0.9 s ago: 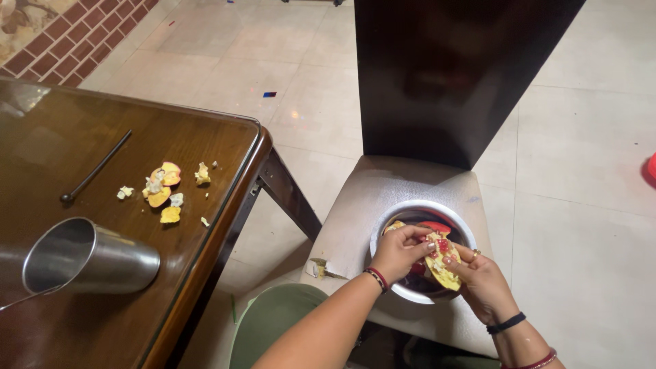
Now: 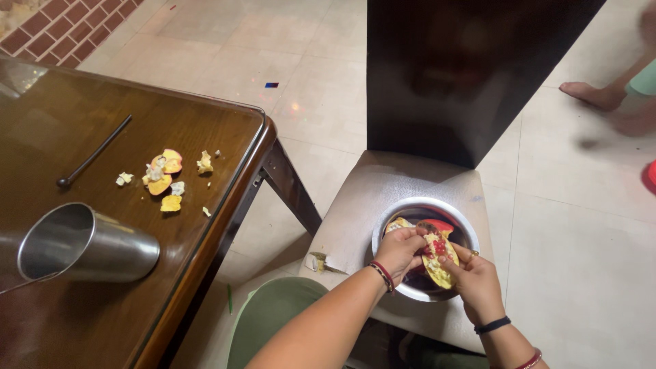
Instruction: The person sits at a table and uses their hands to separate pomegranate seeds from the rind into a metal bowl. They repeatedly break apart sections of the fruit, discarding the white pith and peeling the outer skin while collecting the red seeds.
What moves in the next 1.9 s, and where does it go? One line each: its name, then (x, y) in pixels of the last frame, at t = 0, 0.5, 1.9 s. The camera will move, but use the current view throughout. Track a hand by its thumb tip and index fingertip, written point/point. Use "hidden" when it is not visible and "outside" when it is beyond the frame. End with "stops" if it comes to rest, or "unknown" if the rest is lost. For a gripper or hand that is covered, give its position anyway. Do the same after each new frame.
pomegranate section with yellow rind and red seeds: (439, 259) (438, 256) (460, 247)
left hand: (425, 241)/(428, 233) (418, 236)/(424, 231) (440, 242)/(445, 232)
right hand: (441, 258)/(441, 244) (442, 255)/(439, 244) (454, 251)/(449, 241)

